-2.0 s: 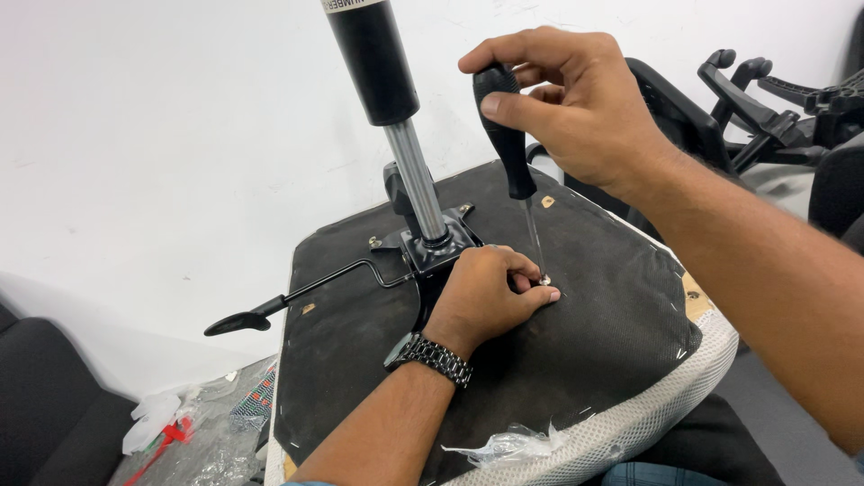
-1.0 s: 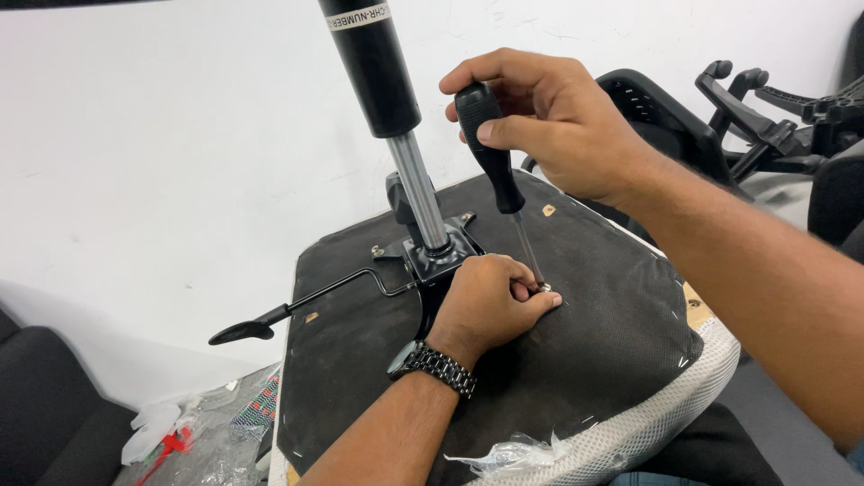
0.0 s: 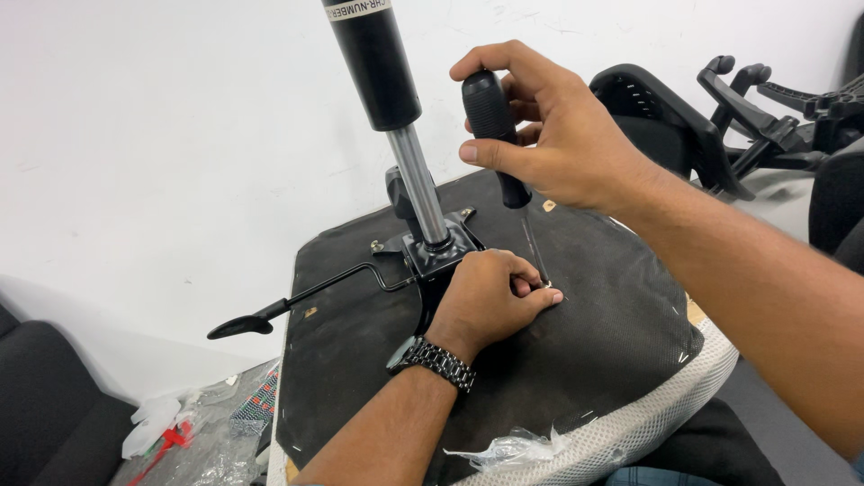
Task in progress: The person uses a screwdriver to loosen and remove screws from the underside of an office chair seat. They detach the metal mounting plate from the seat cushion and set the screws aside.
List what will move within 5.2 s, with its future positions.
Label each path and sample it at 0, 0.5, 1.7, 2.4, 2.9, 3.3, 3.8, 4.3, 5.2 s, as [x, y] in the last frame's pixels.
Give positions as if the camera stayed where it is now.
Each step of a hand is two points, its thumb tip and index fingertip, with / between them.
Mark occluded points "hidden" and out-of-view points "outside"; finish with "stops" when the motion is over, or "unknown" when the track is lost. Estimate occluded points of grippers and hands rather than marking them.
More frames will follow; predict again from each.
black-handled screwdriver: [510, 181] [561, 131] [554, 240] [536, 246] stops
left hand: [555, 300]/[536, 289] [554, 304]/[528, 294] [556, 301]/[551, 273] [560, 297]/[527, 291] [559, 296]/[529, 293] [557, 296]/[536, 292] [556, 298]/[541, 292] [554, 297]/[548, 287] [559, 320]/[523, 305]
right hand: [464, 154]/[459, 78] [538, 68]/[568, 27] [563, 251]/[569, 228] [544, 240]/[556, 234] [546, 235]/[557, 234] [546, 236]/[556, 238] [546, 240]/[557, 241] [547, 240]/[558, 243] [540, 289]/[550, 281]

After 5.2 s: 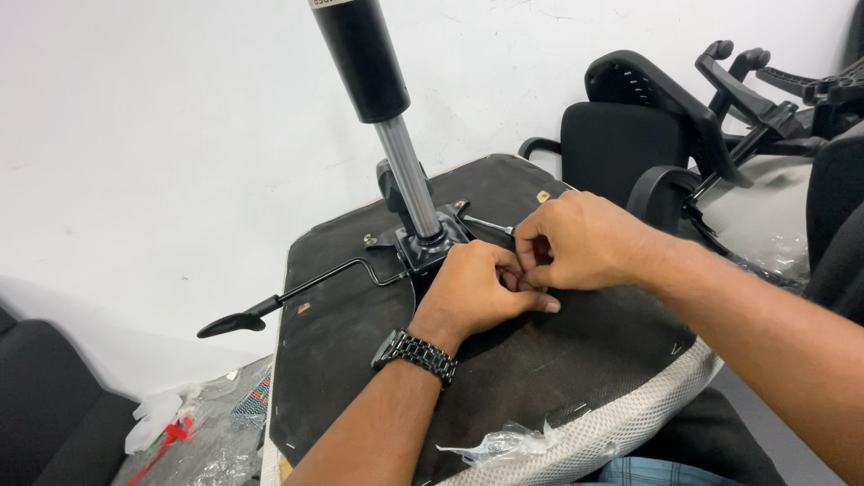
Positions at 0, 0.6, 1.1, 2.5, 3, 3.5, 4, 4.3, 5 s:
silver screw: hidden [541, 288] [540, 288] [532, 251] [517, 217] [515, 233] [502, 228] [495, 233] [432, 265]
left hand: [552, 311]/[516, 298] [546, 307]/[520, 293] [545, 307]/[519, 296] [522, 264]/[520, 265] [504, 237]/[507, 231] [506, 243]/[509, 226] [493, 230]/[492, 215] [486, 232]/[484, 212] [420, 261]/[423, 244]
right hand: [533, 281]/[544, 273] [537, 287]/[533, 278] [538, 288]/[535, 279] [538, 243]/[535, 237] [536, 207]/[528, 199] [526, 220]/[519, 213] [505, 236]/[500, 216] [494, 245]/[492, 225] [454, 328]/[459, 289]

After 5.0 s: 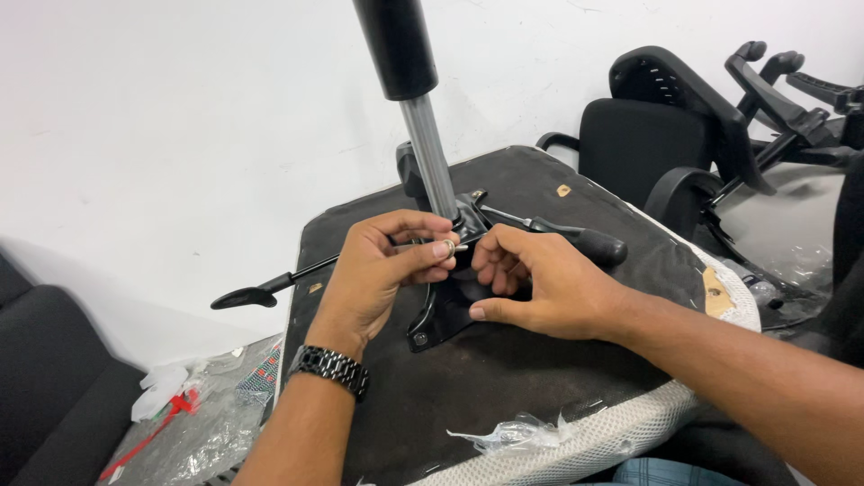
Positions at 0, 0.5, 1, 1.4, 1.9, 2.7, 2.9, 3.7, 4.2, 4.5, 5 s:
black-handled screwdriver: [553, 232] [553, 232] [553, 232] [553, 232] [562, 227] [595, 188] [603, 180] [557, 318] [533, 328] [595, 184] [610, 211]
office chair seat with metal mount and post: [493, 304] [493, 304] [493, 304] [493, 304] [493, 304] [483, 292] [462, 289] [463, 293] [452, 294] [448, 300] [452, 291]
left hand: [443, 243]/[447, 227] outside/[195, 482] outside [255, 414]/[243, 419] [528, 388]/[502, 306] [491, 476]/[491, 357] [437, 464]/[446, 352] [291, 394]/[333, 321] [502, 449]/[439, 330] [455, 450]/[461, 341] [398, 457]/[420, 342]
right hand: [475, 313]/[481, 275] [492, 309]/[503, 294] [499, 311]/[506, 299] [550, 223]/[557, 221] [575, 246]/[576, 216] [600, 221]/[616, 211] [598, 218]/[597, 209] [573, 360]/[579, 332] [552, 365]/[572, 328] [608, 227]/[633, 231] [611, 239]/[625, 225]

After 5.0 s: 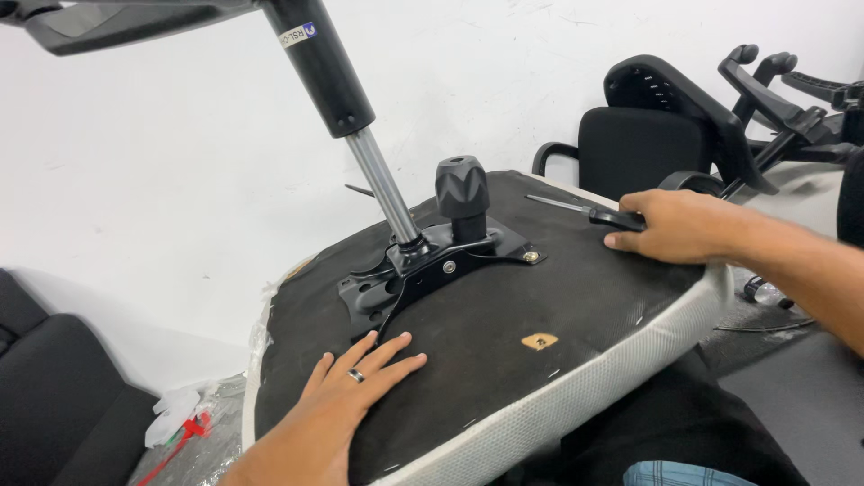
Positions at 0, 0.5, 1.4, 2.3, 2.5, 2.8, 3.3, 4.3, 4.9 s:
black-handled screwdriver: [606, 217] [584, 339] [563, 178] [640, 278] [632, 237] [629, 270] [622, 221] [392, 231] [368, 243]
office chair seat with metal mount and post: [452, 304] [441, 308] [445, 303] [474, 301] [483, 300] [475, 312] [481, 316] [485, 304] [485, 304]
brass-tinted screw: [532, 255] [532, 255] [532, 255] [532, 255] [532, 255] [532, 255] [532, 255] [532, 255] [409, 335]
left hand: [403, 472]/[421, 356] [255, 443]/[321, 347] [318, 372]/[223, 381] [321, 301]/[287, 309] [327, 313]/[297, 326] [329, 313]/[288, 315] [356, 343]/[329, 319] [414, 372]/[410, 345] [426, 358]/[415, 352]
right hand: [609, 245]/[623, 229] [601, 382]/[622, 343] [577, 199]/[574, 201] [657, 309]/[664, 276] [634, 281]/[641, 267] [647, 309]/[655, 279] [658, 269]/[678, 251] [395, 264]/[373, 203] [371, 258]/[336, 200]

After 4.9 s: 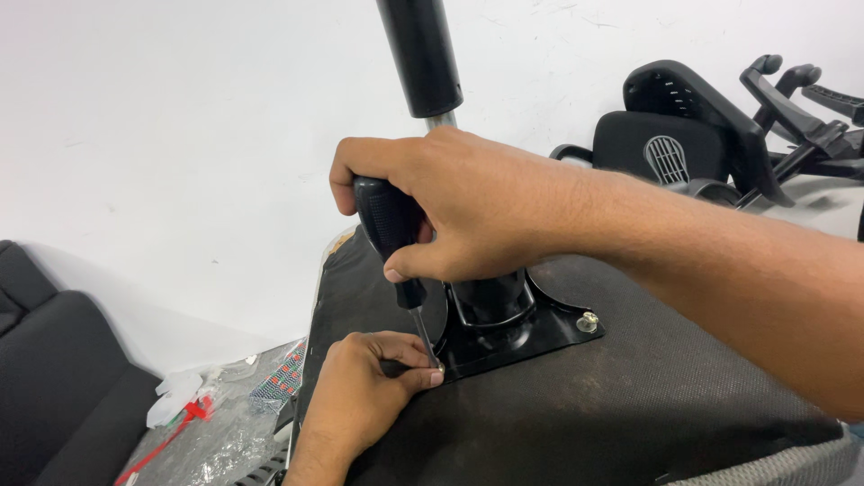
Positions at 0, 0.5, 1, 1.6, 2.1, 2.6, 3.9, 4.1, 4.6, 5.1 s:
left hand: [445, 373]/[432, 365] [436, 367]/[442, 354] [432, 358]/[432, 351] [439, 355]/[443, 341] [445, 358]/[444, 348] [445, 368]/[441, 355] [439, 373]/[441, 357] [440, 373]/[441, 358] [438, 369]/[442, 356] [438, 367]/[434, 349]
right hand: [395, 272]/[359, 207] [385, 253]/[366, 195] [387, 250]/[368, 191] [393, 253]/[368, 212] [387, 248]/[358, 192] [386, 244]/[351, 186] [376, 241]/[354, 206] [373, 242]/[343, 209] [374, 238]/[342, 199] [378, 227]/[346, 190]

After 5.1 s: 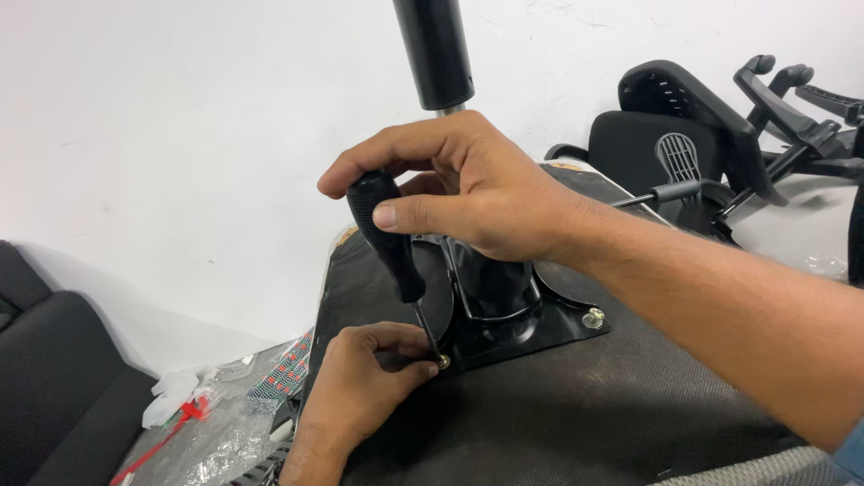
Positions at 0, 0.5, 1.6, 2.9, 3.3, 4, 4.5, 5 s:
black-handled screwdriver: [401, 267] [401, 268] [399, 266] [392, 268] [391, 272] [397, 276] [391, 275] [378, 274]
right hand: [370, 227]/[339, 190] [361, 224]/[339, 185] [368, 217]/[345, 183] [363, 218]/[323, 173] [368, 235]/[324, 183] [368, 233]/[329, 189] [349, 228]/[309, 193] [341, 223]/[310, 195]

